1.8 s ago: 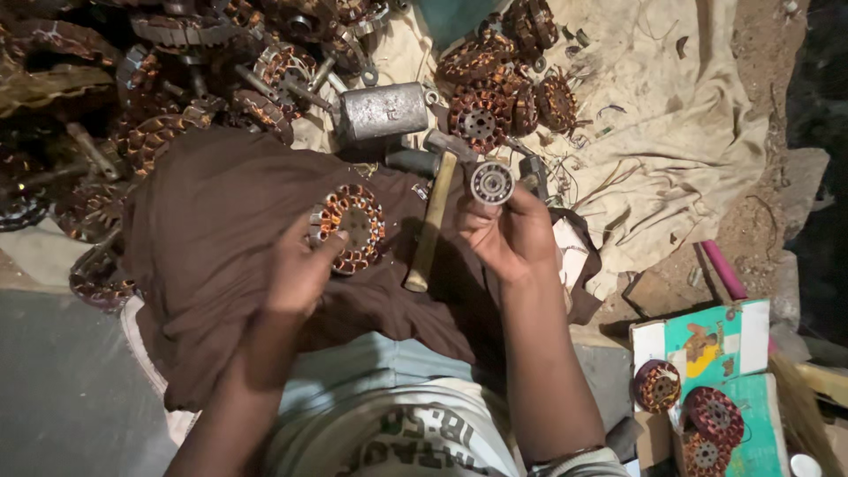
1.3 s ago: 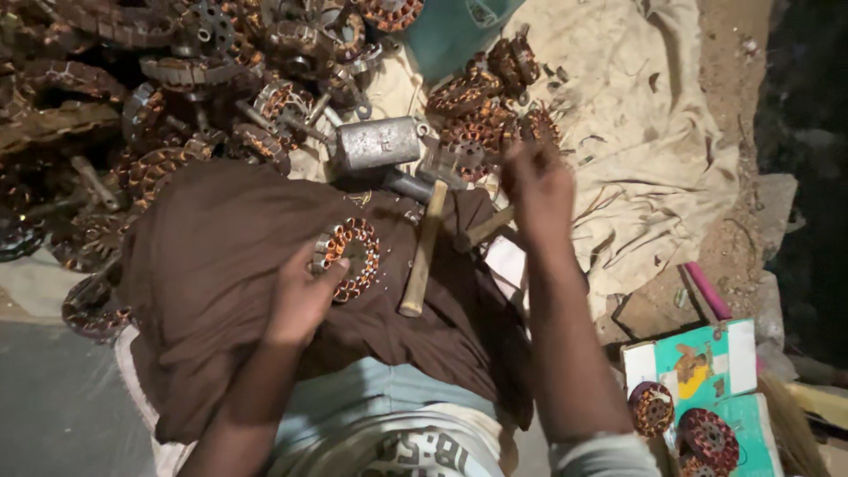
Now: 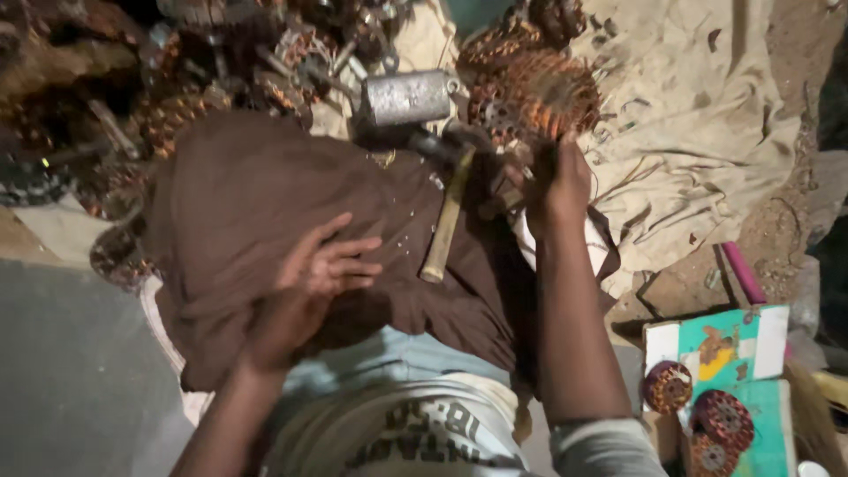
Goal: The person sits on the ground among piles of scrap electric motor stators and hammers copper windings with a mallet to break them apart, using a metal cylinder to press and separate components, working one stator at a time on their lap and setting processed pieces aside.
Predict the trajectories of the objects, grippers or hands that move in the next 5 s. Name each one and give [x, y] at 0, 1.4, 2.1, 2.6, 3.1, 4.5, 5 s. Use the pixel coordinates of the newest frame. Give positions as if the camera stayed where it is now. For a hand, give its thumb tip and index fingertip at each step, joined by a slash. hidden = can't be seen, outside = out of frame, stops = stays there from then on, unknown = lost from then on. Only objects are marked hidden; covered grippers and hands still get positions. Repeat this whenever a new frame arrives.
copper-wound stator with dark core: [554, 95] [548, 56] stops
short steel pipe: [431, 146] [421, 78] [425, 73] [429, 68] [429, 68] hidden hidden
small stator with yellowish windings: hidden hidden outside [325, 55] [385, 220] [430, 69] [434, 96]
large wooden-handled hammer: [449, 208] [449, 208] [449, 208] [449, 208] [449, 208] [449, 208] [465, 196]
left hand: [330, 274]/[346, 217] [287, 252]/[363, 227] [298, 244]/[363, 223] [292, 226]/[370, 209] [308, 209]/[397, 206] [448, 93]/[440, 46] [449, 35]/[419, 52]
right hand: [571, 140]/[547, 137] [416, 109]/[446, 68] [352, 20]/outside [325, 50]/[354, 36] [419, 216]/[421, 184] [488, 198]/[503, 181] [446, 170]/[467, 165]

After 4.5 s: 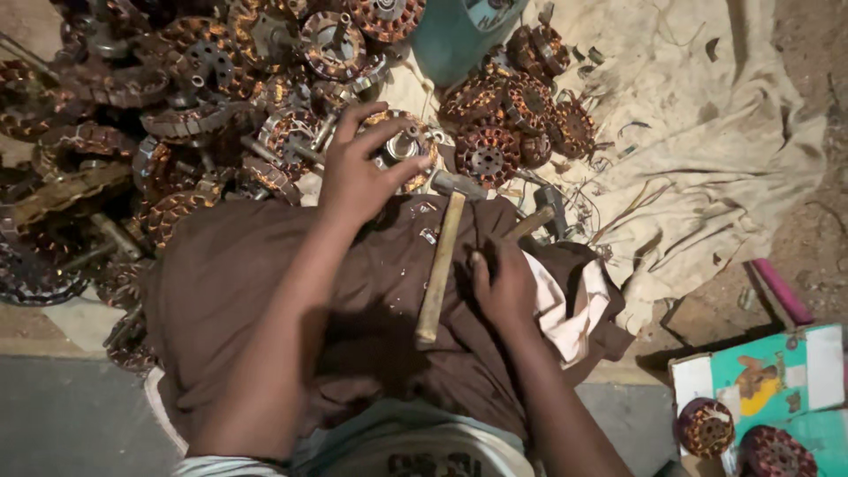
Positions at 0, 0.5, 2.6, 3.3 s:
small stator with yellowish windings: [398, 150] [408, 167] [418, 138] [429, 144]
large wooden-handled hammer: [443, 258] [450, 256] [473, 305] [512, 275]
left hand: [418, 167]/[404, 128] [412, 115]/[390, 128] [390, 89]/[390, 115] [393, 85]/[401, 110]
right hand: [475, 253]/[489, 233] [438, 223]/[460, 214] [503, 184]/[529, 121] [572, 174]/[607, 91]

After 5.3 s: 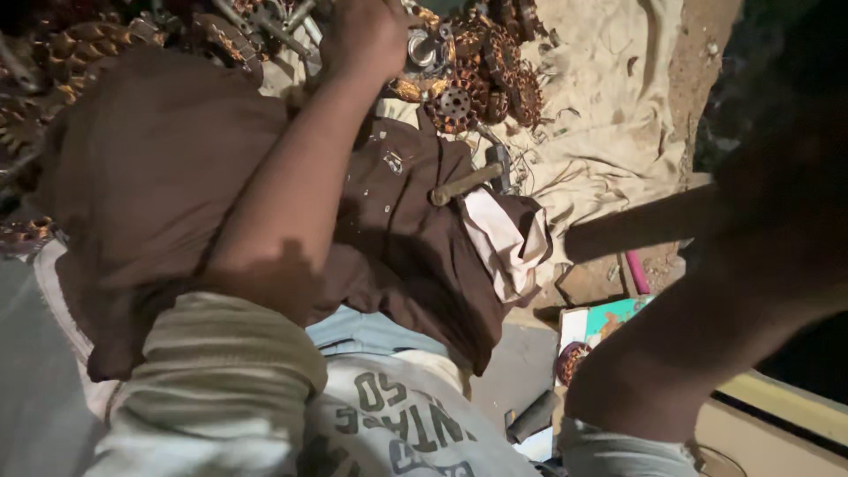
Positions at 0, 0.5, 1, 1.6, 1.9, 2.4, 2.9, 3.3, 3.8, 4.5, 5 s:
small stator with yellowish windings: [419, 57] [413, 58] [409, 61] [403, 146] [417, 137] [361, 129] [334, 155] [342, 176] [340, 168] [302, 80] [303, 78]
large wooden-handled hammer: [689, 215] [681, 153] [521, 161] [505, 271] [495, 264] [475, 261] [411, 191] stops
small round ball bearing: hidden hidden hidden [403, 146] [418, 144] [353, 131] [331, 157] [345, 175] [432, 133] [424, 103] [406, 101]
left hand: outside/[387, 6] outside/[383, 6] outside/[378, 3] [394, 102]/[372, 119] [402, 98]/[387, 115] [334, 96]/[337, 122] [318, 133]/[315, 144] [342, 146]/[327, 157] [337, 141]/[323, 155] [279, 68]/[278, 85] [281, 63]/[280, 81]
right hand: [752, 143]/[757, 108] [670, 115]/[687, 72] [519, 145]/[507, 133] [514, 247]/[501, 241] [488, 270]/[488, 233] [469, 249]/[469, 217] [386, 183]/[389, 157] [349, 193]/[349, 175] [463, 141]/[430, 120] [408, 113]/[420, 100] [384, 104]/[393, 93]

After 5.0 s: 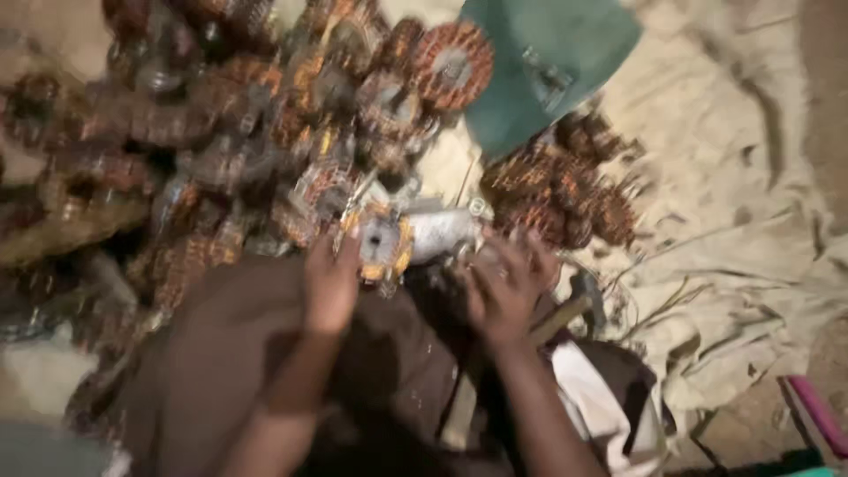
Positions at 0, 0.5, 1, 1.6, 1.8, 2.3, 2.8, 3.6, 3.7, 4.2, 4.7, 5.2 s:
small stator with yellowish windings: [374, 241] [379, 242] [377, 236] [375, 249] [357, 296] [370, 301] [371, 289] [393, 312] [378, 318] [408, 335] [419, 358] [430, 345]
small round ball bearing: [473, 258] hidden hidden [500, 323] [488, 366] hidden hidden hidden hidden hidden hidden hidden
left hand: [353, 233]/[353, 245] [360, 232]/[356, 238] [358, 217]/[356, 220] [361, 244]/[351, 247] [329, 283]/[333, 290] [341, 283]/[345, 294] [347, 283]/[347, 291] [333, 286]/[399, 281] [331, 287]/[393, 275] [348, 306]/[399, 282] [362, 334]/[422, 300] [441, 374]/[447, 313]
right hand: [451, 262]/[459, 252] [449, 285]/[449, 288] [412, 287]/[405, 272] [481, 342]/[490, 320] [483, 389]/[481, 363] [567, 239]/[551, 229] [574, 247]/[554, 224] [444, 355]/[441, 320] [456, 353]/[459, 314] [425, 376]/[444, 344] [435, 364]/[461, 332] [456, 362]/[461, 350]

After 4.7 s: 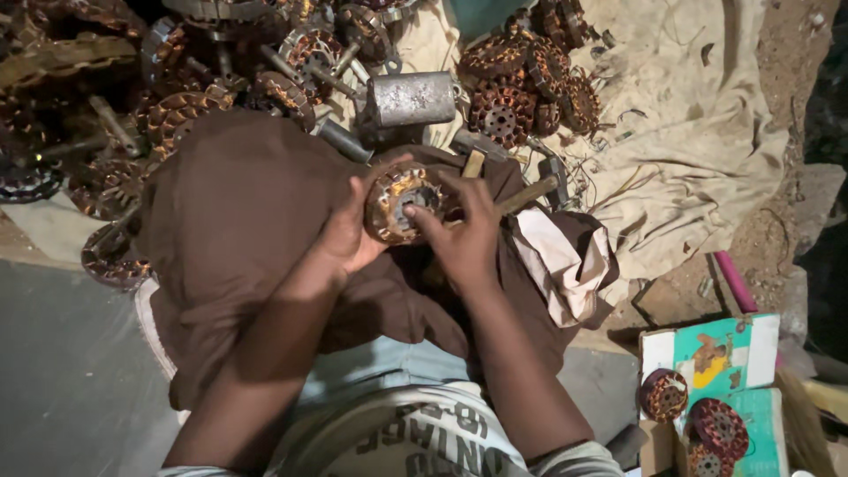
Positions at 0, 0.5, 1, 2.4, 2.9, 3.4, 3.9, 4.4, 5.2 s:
small stator with yellowish windings: [405, 204] [416, 201] [422, 209] [403, 197] [394, 208] [413, 213] [414, 213] [570, 52] [555, 49]
left hand: [354, 178]/[405, 159] [425, 223]/[428, 174] [438, 242]/[439, 178] [367, 163]/[407, 155] [369, 163]/[407, 153] [403, 203]/[417, 171] [390, 200]/[424, 160] [406, 191]/[418, 192] [384, 168]/[400, 191]
right hand: [419, 208]/[442, 178] [438, 212]/[442, 204] [436, 222]/[448, 230] [468, 141]/[469, 137] [399, 203]/[399, 170] [562, 148]/[568, 95] [431, 221]/[428, 199] [574, 134]/[550, 127] [371, 171]/[374, 152]

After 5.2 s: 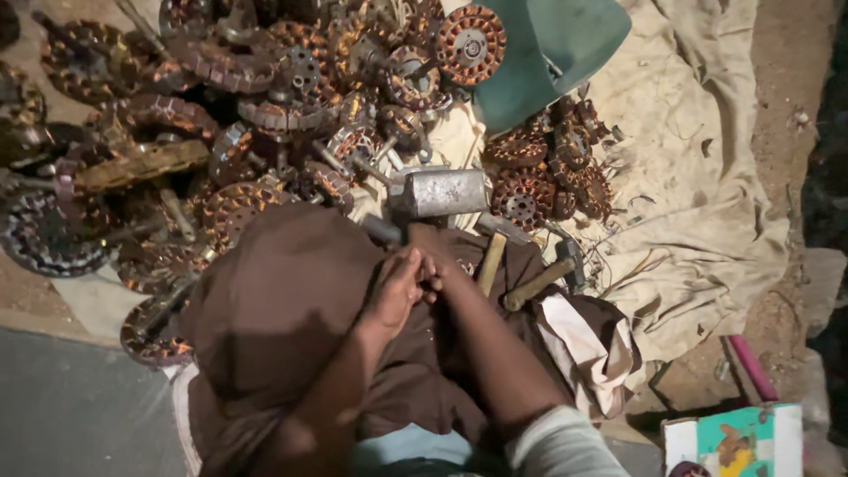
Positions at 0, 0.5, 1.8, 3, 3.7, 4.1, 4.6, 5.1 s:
short steel pipe: [382, 229] [481, 195] [452, 183] [452, 183] hidden hidden hidden hidden
large wooden-handled hammer: [486, 274] [486, 274] [486, 274] [486, 274] [486, 274] [476, 297] [589, 346] [598, 319]
copper-wound stator with long shaft: [327, 186] [327, 186] [312, 180] [401, 194] [444, 173] [453, 180] [470, 187] [473, 196]
left hand: [414, 251]/[426, 272] [398, 250]/[417, 267] [351, 187]/[347, 187] [398, 188]/[422, 194] [428, 147]/[408, 140] [447, 133]/[426, 157] [470, 150]/[449, 159] [462, 142]/[450, 160]
right hand: [394, 244]/[397, 226] [447, 212]/[475, 183] [503, 289]/[524, 281] [502, 288]/[521, 280] [501, 291]/[522, 279] [459, 246]/[507, 208] [585, 266]/[565, 274] [547, 211]/[568, 153]

